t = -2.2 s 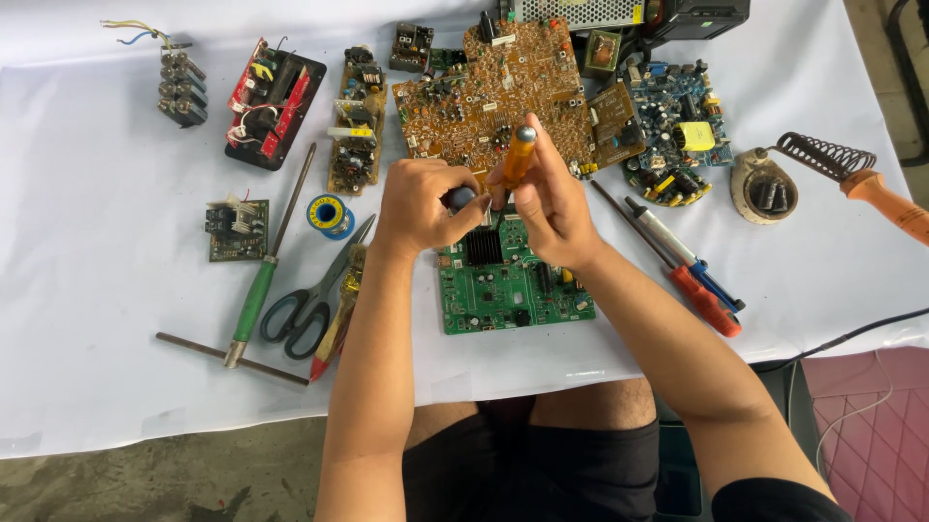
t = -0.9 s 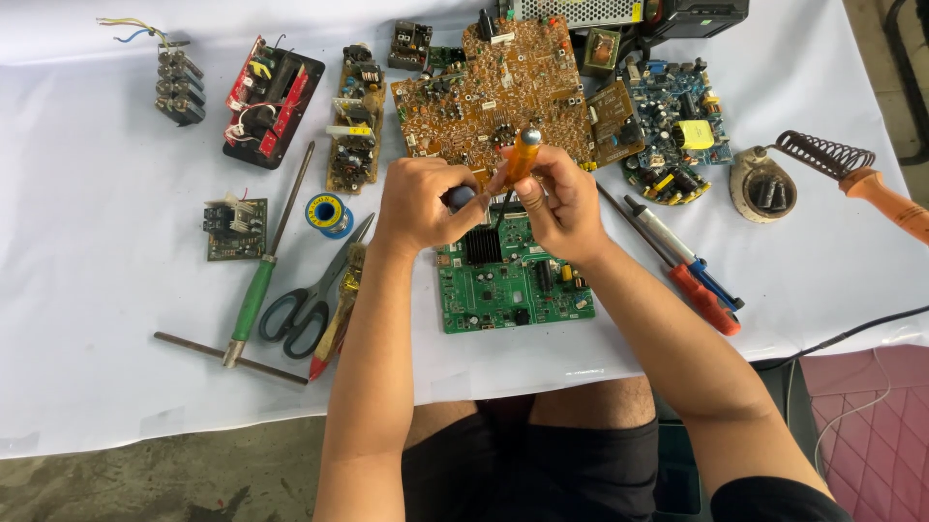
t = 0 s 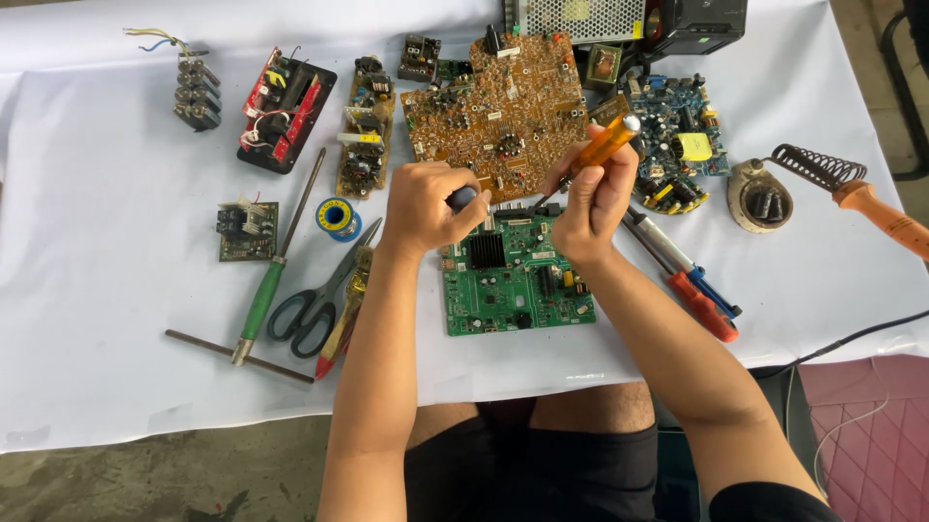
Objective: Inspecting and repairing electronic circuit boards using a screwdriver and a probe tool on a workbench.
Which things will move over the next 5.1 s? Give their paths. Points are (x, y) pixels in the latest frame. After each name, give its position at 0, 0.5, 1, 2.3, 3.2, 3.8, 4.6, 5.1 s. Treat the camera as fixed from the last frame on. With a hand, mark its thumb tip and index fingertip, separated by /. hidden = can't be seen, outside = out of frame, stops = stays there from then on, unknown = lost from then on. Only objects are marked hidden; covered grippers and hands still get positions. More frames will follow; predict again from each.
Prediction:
orange-handled long screwdriver: (592, 154) (585, 145) (581, 159) (588, 148) (635, 326) (643, 311) (709, 258) (715, 250)
stubby blue screwdriver: (463, 199) (459, 202) (467, 210) (422, 297) (404, 301) stops
left hand: (494, 193)/(469, 206) (488, 192)/(470, 204) (487, 203)/(482, 193) (437, 305)/(430, 288) (446, 321)/(450, 310) (451, 327)/(457, 317) (463, 336)/(471, 325) (466, 338)/(477, 331)
right hand: (599, 173)/(592, 130) (589, 168)/(585, 133) (576, 170)/(577, 134) (581, 160)/(566, 130) (604, 351)/(612, 319) (620, 332)/(615, 321) (697, 279)/(684, 278) (700, 279)/(697, 273)

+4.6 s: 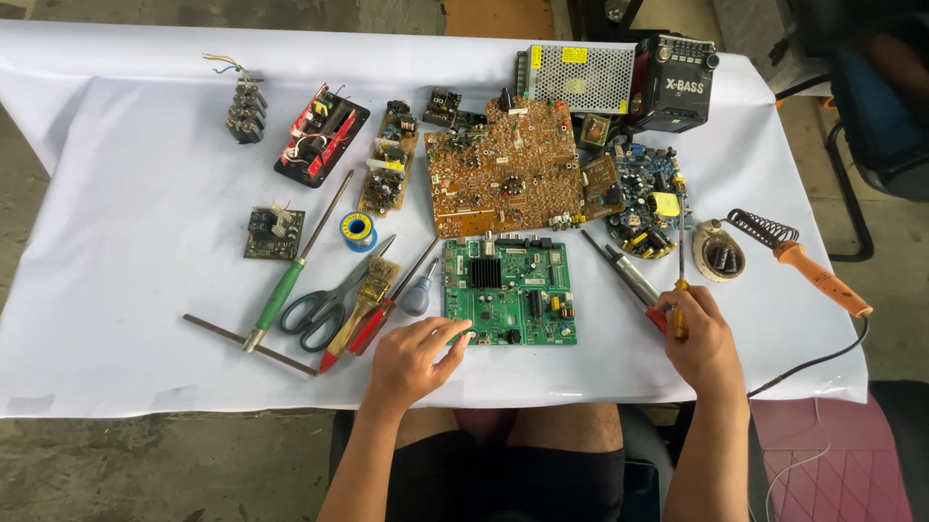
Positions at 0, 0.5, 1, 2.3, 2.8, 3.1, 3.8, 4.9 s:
orange-handled long screwdriver: (681, 293) (687, 286) (687, 284) (703, 278) (704, 277) (694, 275) (598, 180) (585, 215)
blue and silver desoldering pump: (639, 283) (639, 283) (639, 283) (654, 293) (640, 298) (622, 303) (493, 176) (447, 212)
left hand: (463, 337)/(472, 327) (466, 338)/(477, 333) (482, 340)/(484, 337) (490, 330)/(491, 317) (620, 331)/(644, 280) (614, 296)/(614, 295) (513, 190)/(516, 169) (404, 180)/(441, 221)
right hand: (670, 311)/(660, 309) (673, 311)/(671, 305) (687, 319)/(673, 308) (692, 311)/(687, 302) (680, 310)/(690, 309) (658, 305)/(681, 312) (597, 188)/(584, 191) (597, 220)/(581, 204)

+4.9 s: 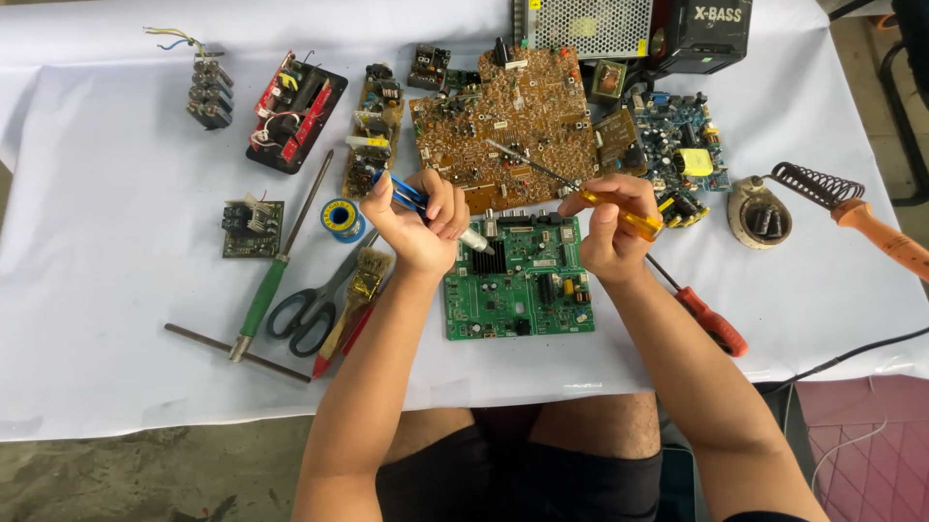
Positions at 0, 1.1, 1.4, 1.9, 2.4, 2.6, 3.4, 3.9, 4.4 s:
orange-handled long screwdriver: (598, 200) (582, 211) (581, 211) (580, 213) (576, 213) (576, 214) (565, 217) stops
left hand: (381, 176)/(430, 219) (414, 205)/(468, 188) (403, 201)/(433, 218) (392, 187)/(424, 226) (414, 190)/(446, 214) (435, 203)/(492, 214) (444, 211)/(475, 223) (430, 214)/(475, 218) (429, 209)/(472, 214)
right hand: (612, 207)/(592, 187) (618, 205)/(577, 206) (619, 207)/(577, 204) (614, 208)/(576, 205) (607, 208)/(571, 206) (609, 206)/(570, 206) (576, 209)/(547, 212) stops

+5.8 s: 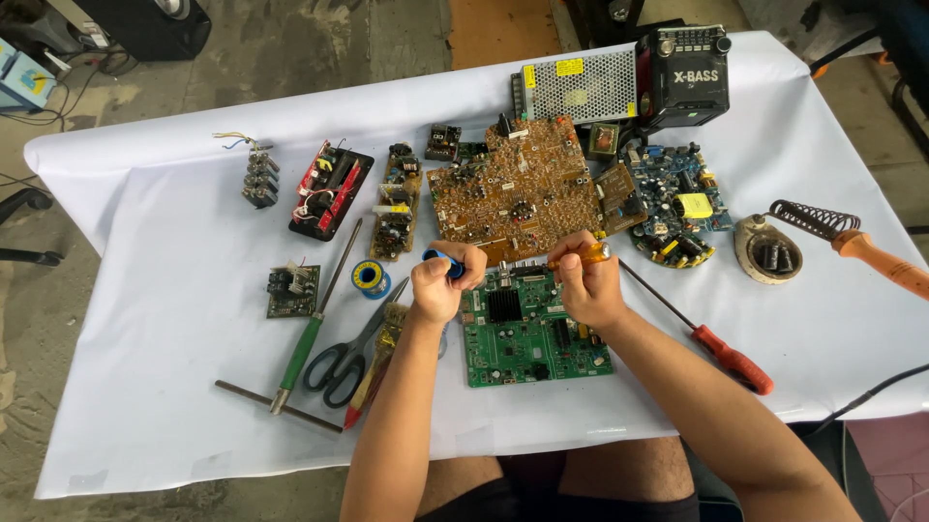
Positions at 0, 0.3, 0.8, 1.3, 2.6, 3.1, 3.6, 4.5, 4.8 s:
orange-handled long screwdriver: (566, 261) (565, 262) (564, 262) (564, 263) (565, 261) (567, 262) (614, 257) stops
blue and silver desoldering pump: (454, 268) (452, 267) (450, 265) (452, 265) (436, 263) (451, 271) (438, 265) (487, 278) (489, 279)
left hand: (447, 263)/(463, 287) (439, 259)/(456, 284) (457, 259)/(457, 282) (453, 254)/(464, 277) (427, 257)/(456, 274) (448, 269)/(468, 289) (399, 256)/(457, 278) (463, 281)/(518, 291) (465, 280)/(520, 289)
right hand: (570, 253)/(550, 258) (570, 253)/(551, 258) (570, 255)/(549, 258) (569, 255)/(548, 259) (570, 254)/(549, 257) (577, 257)/(551, 260) (640, 249)/(602, 254) (615, 244)/(591, 256) (614, 246)/(591, 256)

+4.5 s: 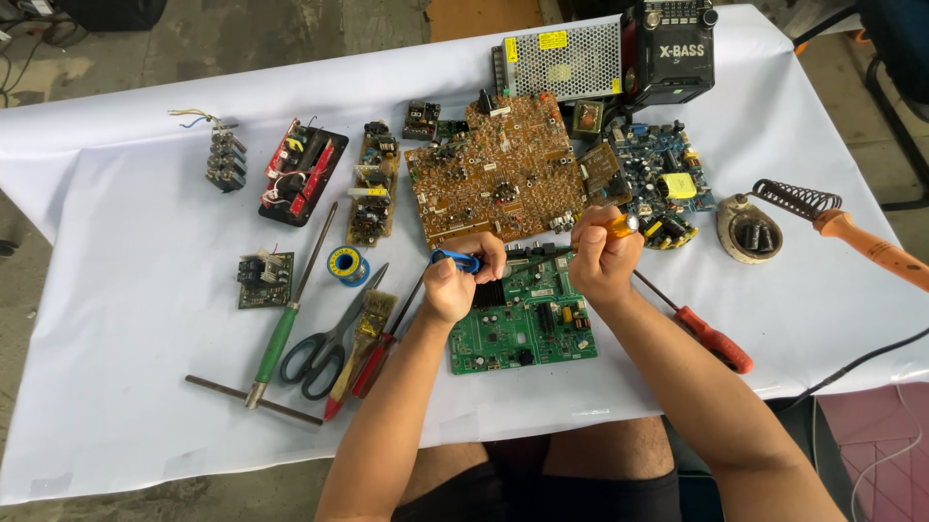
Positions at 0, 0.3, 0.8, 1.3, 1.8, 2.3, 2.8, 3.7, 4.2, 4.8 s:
left hand: (446, 267)/(503, 276) (448, 267)/(505, 274) (440, 264)/(501, 274) (447, 258)/(514, 261) (458, 255)/(512, 261) (479, 255)/(510, 256) (449, 249)/(508, 254) (460, 246)/(498, 248) (424, 249)/(500, 251) (457, 265)/(501, 268)

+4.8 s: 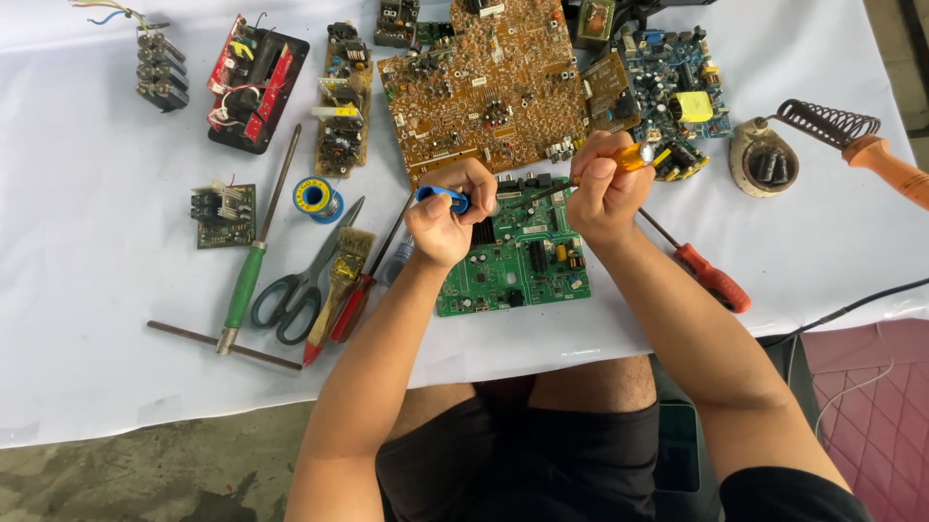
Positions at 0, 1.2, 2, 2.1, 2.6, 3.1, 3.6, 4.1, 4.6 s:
left hand: (445, 202)/(495, 206) (435, 200)/(498, 201) (453, 198)/(504, 192) (459, 194)/(502, 192) (460, 198)/(505, 188) (463, 199)/(508, 187) (463, 202)/(504, 188) (464, 196)/(498, 190) (448, 207)/(492, 190)

